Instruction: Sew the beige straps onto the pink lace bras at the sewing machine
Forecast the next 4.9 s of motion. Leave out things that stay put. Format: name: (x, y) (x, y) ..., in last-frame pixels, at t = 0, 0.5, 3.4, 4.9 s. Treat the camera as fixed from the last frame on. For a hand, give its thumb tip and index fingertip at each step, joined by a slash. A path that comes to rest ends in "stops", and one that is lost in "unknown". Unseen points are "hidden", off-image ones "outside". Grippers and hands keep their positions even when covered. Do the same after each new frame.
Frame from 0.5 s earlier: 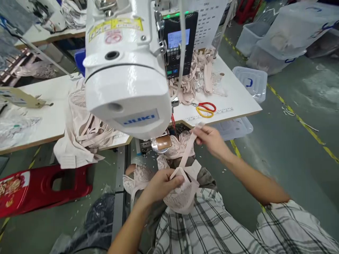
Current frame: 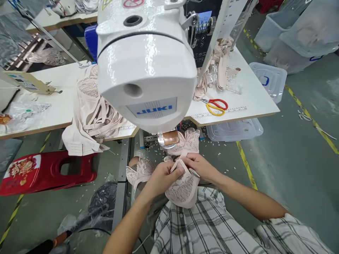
pink lace bra: (183, 185) (180, 177) (181, 153) (184, 148)
beige strap: (183, 155) (191, 150) hidden hidden
left hand: (185, 167)/(175, 178) (181, 164)/(170, 174) (165, 144)/(169, 144) (181, 150)/(175, 136)
right hand: (180, 156)/(181, 163) (189, 156)/(190, 161) unknown

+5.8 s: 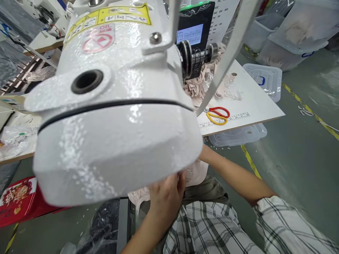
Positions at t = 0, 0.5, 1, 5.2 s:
pink lace bra: (194, 173) (183, 171) (179, 174) (171, 192)
left hand: (181, 170)/(179, 156) (162, 168)/(157, 159) (157, 167)/(156, 164) (189, 190)/(188, 190)

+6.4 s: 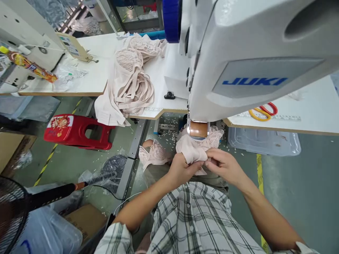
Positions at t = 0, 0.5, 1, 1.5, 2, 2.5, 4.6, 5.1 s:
pink lace bra: (191, 150) (191, 149) (197, 150) (200, 149) (199, 154) (180, 133) (196, 137) (198, 138)
beige strap: hidden hidden (217, 156) (222, 166) (223, 154) hidden hidden hidden
left hand: (201, 160)/(202, 165) (202, 156)/(197, 160) (208, 157)/(202, 162) (210, 156)/(200, 158) (197, 152)/(194, 147) (194, 155)/(201, 134) (200, 139)/(203, 123) (202, 138)/(205, 122)
right hand: (204, 160)/(202, 164) (209, 154)/(206, 153) (209, 158)/(207, 154) (211, 158)/(209, 160) (214, 155)/(211, 156) (207, 131)/(210, 136) unknown

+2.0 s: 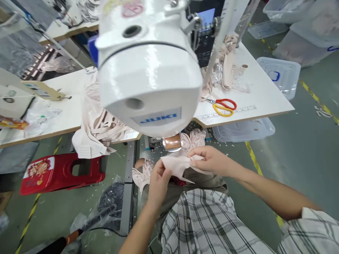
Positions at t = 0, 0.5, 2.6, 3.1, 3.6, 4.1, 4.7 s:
pink lace bra: (177, 166) (155, 152) (171, 151) (172, 151) (174, 151) (170, 148) (195, 161)
left hand: (173, 165)/(173, 159) (174, 168)/(170, 148) (176, 151)/(174, 137) (177, 150)/(174, 135) (177, 152)/(173, 135) (178, 154)/(169, 136) (200, 187)/(194, 166)
right hand: (189, 163)/(189, 165) (177, 144)/(181, 148) unknown

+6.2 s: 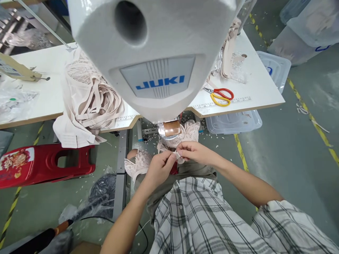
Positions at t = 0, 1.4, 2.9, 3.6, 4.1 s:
pink lace bra: (172, 150) (173, 145) (160, 143) (166, 152) (185, 154)
red and yellow scissors: (220, 96) (233, 116) (179, 161) (205, 116) (225, 79)
left hand: (175, 154)/(170, 166) (172, 147)/(171, 153) (160, 147)/(159, 158) (175, 153)/(175, 164) (181, 160)/(181, 147)
right hand: (176, 154)/(179, 156) (225, 122)/(224, 118) (183, 161)/(177, 153) (184, 146)/(179, 138) (190, 136)/(188, 140)

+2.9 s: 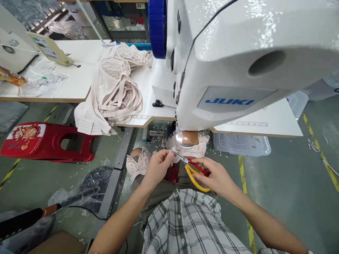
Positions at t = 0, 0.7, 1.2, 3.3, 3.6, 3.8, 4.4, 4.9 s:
pink lace bra: (175, 148) (182, 159) (197, 165) (174, 145) (178, 144) stops
red and yellow scissors: (194, 171) (227, 132) (248, 107) stops
left hand: (175, 152)/(171, 163) (192, 162)/(189, 173) (193, 170)/(191, 156) (185, 154)/(183, 138) (184, 154)/(182, 136) (180, 154)/(177, 134) (184, 154)/(181, 136) (188, 156)/(183, 135)
right hand: (194, 171)/(189, 162) (199, 157)/(194, 147) (207, 148)/(202, 152) unknown

